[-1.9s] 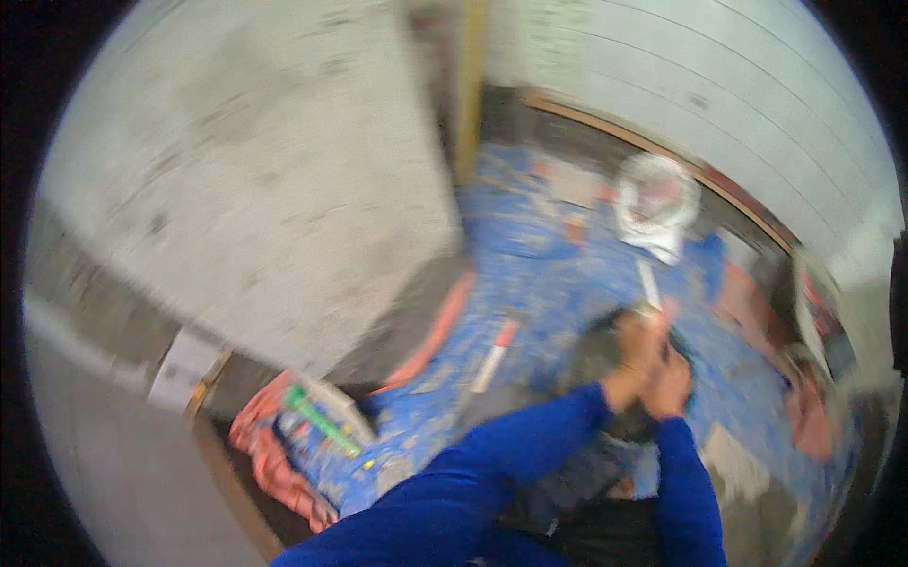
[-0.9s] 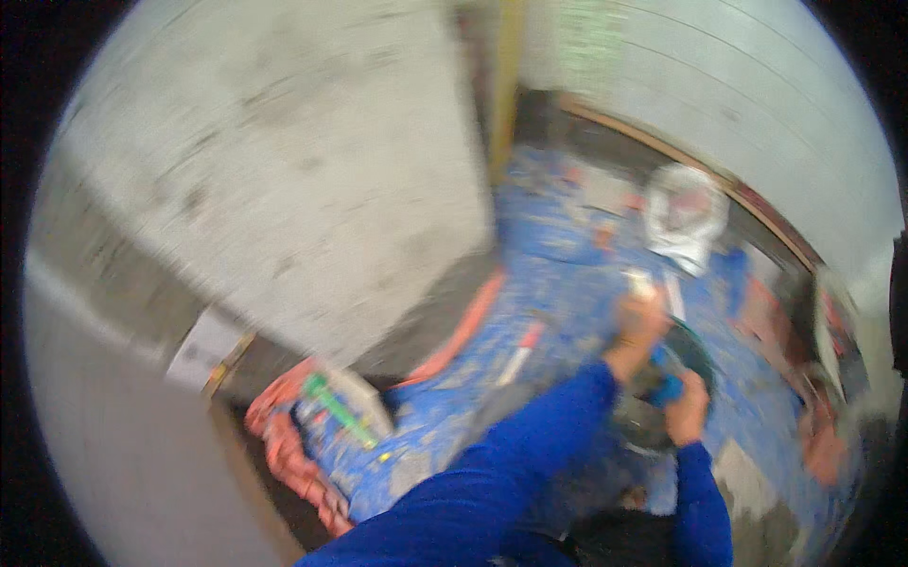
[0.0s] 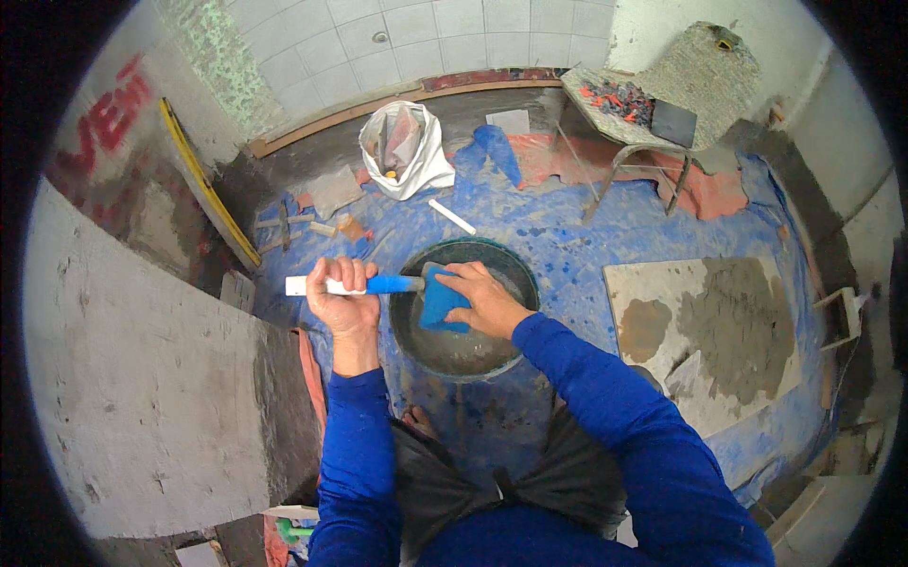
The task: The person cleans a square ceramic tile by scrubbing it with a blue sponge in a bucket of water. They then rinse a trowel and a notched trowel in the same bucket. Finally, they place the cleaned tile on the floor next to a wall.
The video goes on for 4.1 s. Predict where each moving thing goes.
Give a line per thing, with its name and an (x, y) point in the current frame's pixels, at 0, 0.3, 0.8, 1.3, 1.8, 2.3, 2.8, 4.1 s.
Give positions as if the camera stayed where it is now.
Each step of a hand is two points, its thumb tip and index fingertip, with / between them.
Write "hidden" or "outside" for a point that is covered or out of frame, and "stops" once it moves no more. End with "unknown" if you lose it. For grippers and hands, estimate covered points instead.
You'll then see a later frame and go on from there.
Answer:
trowel with white and blue handle: (390, 283) (409, 282) (410, 298) (442, 264) (467, 267) (458, 269) (426, 274) (372, 271)
blue sponge: (443, 299) (448, 284) (477, 274) (481, 271) (484, 268) (498, 255) hidden (493, 246)
left hand: (320, 261)/(335, 281) (335, 259)/(351, 279) (355, 261)/(364, 282) (454, 259)/(454, 265) (472, 260)/(473, 266) (462, 254)/(468, 261) (428, 251)/(439, 264) (277, 278)/(296, 285)
right hand: (448, 321)/(442, 279) (451, 293)/(450, 274) (478, 280)/(489, 261) (509, 323)/(503, 309) (477, 250)/(476, 256) (489, 245)/(501, 241) (492, 318)/(500, 308) (497, 250)/(504, 233)

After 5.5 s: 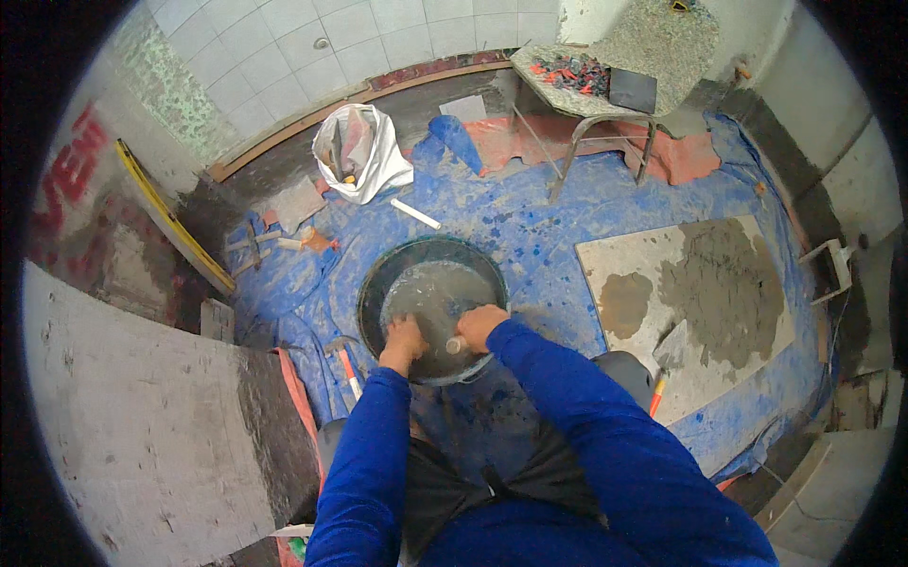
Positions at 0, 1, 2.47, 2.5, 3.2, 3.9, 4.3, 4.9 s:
trowel with white and blue handle: (457, 343) (442, 300) (454, 328) (456, 331) (473, 335) (468, 306) (470, 297) (453, 307)
left hand: (427, 344)/(413, 320) (442, 323)/(438, 321) (443, 358)/(435, 330) (445, 360)/(438, 332) (454, 349)/(445, 333) (404, 300)/(405, 302) (360, 301)/(359, 316) (397, 317)/(385, 303)
right hand: (472, 340)/(471, 335) (452, 323)/(443, 306) (460, 356)/(460, 328) (460, 358)/(460, 330) (480, 362)/(471, 337) (466, 326)/(459, 301) (466, 310)/(458, 286) (454, 320)/(446, 295)

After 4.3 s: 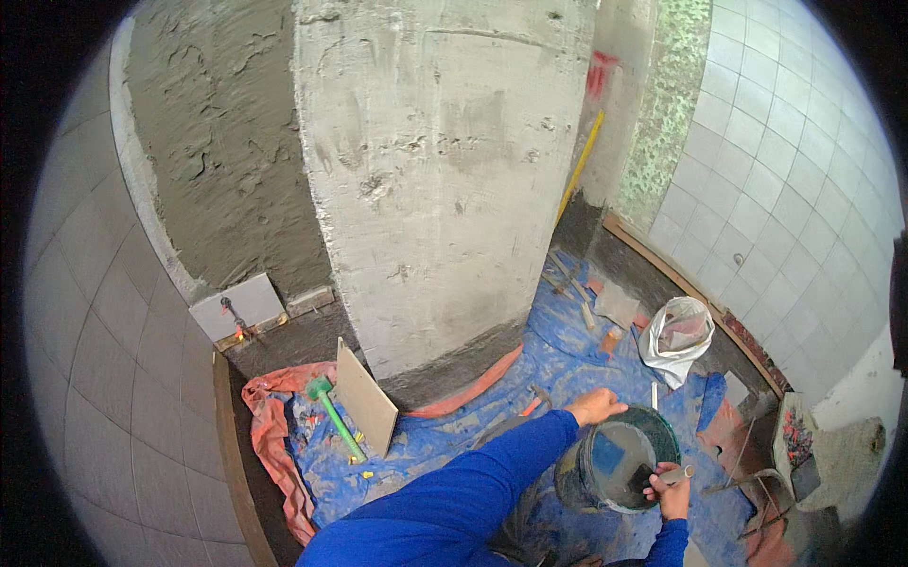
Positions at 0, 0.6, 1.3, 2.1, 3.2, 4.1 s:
left hand: (626, 409)/(608, 411) (630, 440)/(629, 427) (621, 455)/(625, 441) (621, 471)/(624, 456) stops

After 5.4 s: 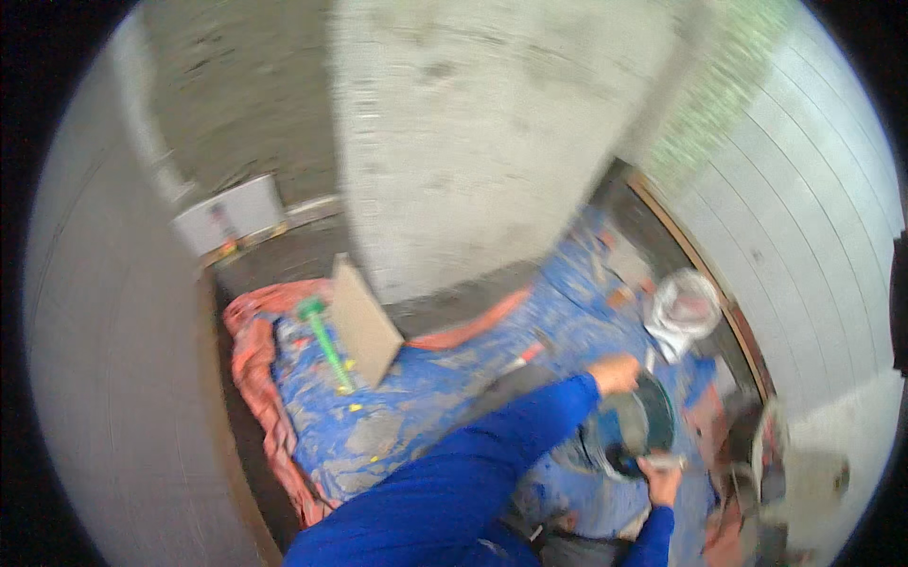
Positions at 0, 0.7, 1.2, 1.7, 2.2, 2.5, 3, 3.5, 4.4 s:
trowel with white and blue handle: (648, 462) (624, 454) (649, 445) (683, 463) stops
dark green bucket: (624, 425) (622, 424) (641, 425) (668, 452) stops
square ceramic tile: (365, 320) (365, 320) (365, 320) (365, 320) (365, 320) (365, 320) (365, 320) (365, 320) (336, 330)
left hand: (629, 385)/(625, 380) (605, 380)/(585, 377) (628, 381)/(614, 381) (667, 423)/(655, 420) (694, 369)/(684, 367) (623, 367)/(615, 361) (595, 342)/(591, 341) (568, 326)/(565, 319) (343, 332)/(339, 333)
right hand: (640, 464)/(651, 459) (639, 464)/(647, 473) (649, 465)/(646, 467) (686, 497)/(679, 498) (713, 471)/(712, 481) (727, 427)/(727, 431) (669, 414)/(673, 414) (591, 404)/(593, 401) (605, 409)/(608, 413)

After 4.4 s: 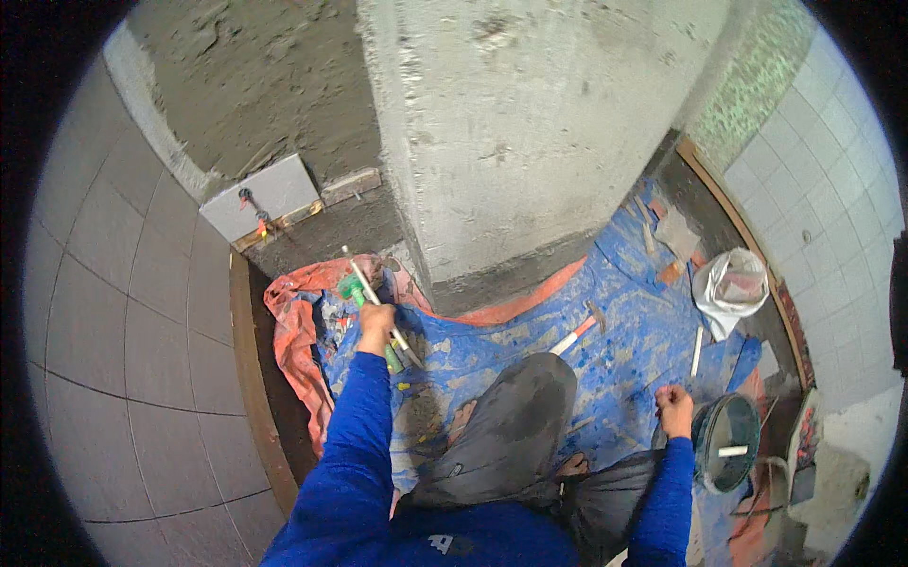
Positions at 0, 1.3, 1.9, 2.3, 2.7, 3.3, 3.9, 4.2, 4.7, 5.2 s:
blue sponge: hidden hidden hidden hidden hidden hidden (699, 448) (722, 441) (632, 402) (669, 430)
square ceramic tile: (382, 308) (613, 376) (627, 418) (615, 406) (621, 410) (602, 404) (607, 410) (611, 409) (602, 400) (601, 401)
left hand: (389, 310)/(384, 310) (596, 350)/(599, 344) (606, 392)/(611, 388) (598, 392)/(604, 389) (609, 408)/(609, 405) (603, 410)/(601, 407) (594, 405)/(597, 403) (601, 402)/(605, 399) (603, 390)/(604, 388) (590, 390)/(595, 388)
right hand: (658, 391)/(661, 395) (722, 501)/(720, 498) outside (712, 441)/(719, 436) (684, 443)/(688, 442) (701, 431)/(695, 432) (709, 439)/(708, 452) (725, 431)/(728, 443) (634, 418)/(639, 390) (667, 443)/(675, 424)

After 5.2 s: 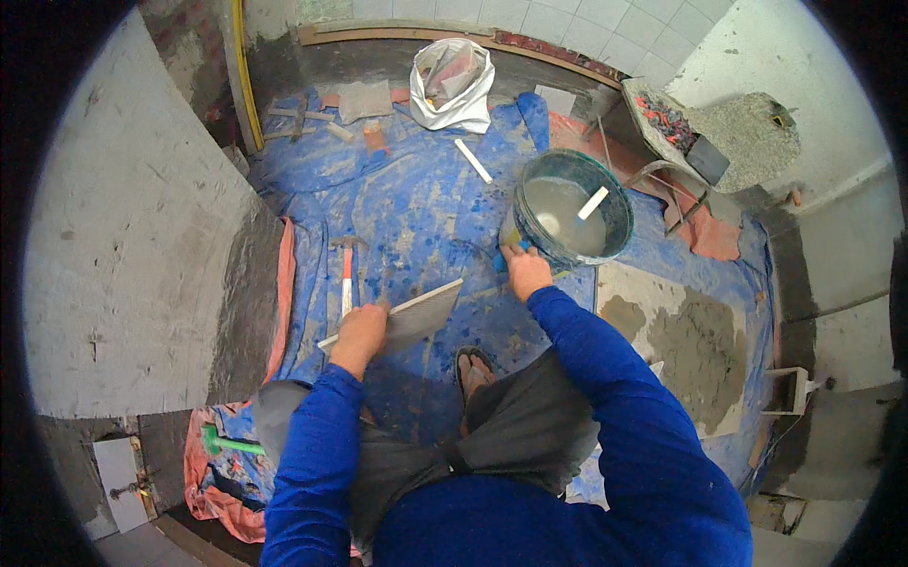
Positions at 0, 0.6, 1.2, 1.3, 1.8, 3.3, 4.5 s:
blue sponge: (504, 257) (500, 228) (565, 166) (576, 166) (579, 165) (565, 236) (565, 236)
square ceramic tile: (400, 319) (411, 350) (302, 228) (296, 223) (293, 234) (284, 243) (284, 243)
left hand: (380, 323)/(385, 315) (405, 372)/(411, 358) (277, 240)/(271, 226) (272, 232)/(267, 221) (267, 237)/(261, 226) (344, 368)/(337, 350) (339, 343)/(311, 318)
right hand: (511, 271)/(500, 249) (496, 232)/(504, 202) (560, 156)/(591, 148) (572, 153)/(602, 151) (577, 149)/(605, 150) (418, 274)/(418, 263) (430, 272)/(434, 264)

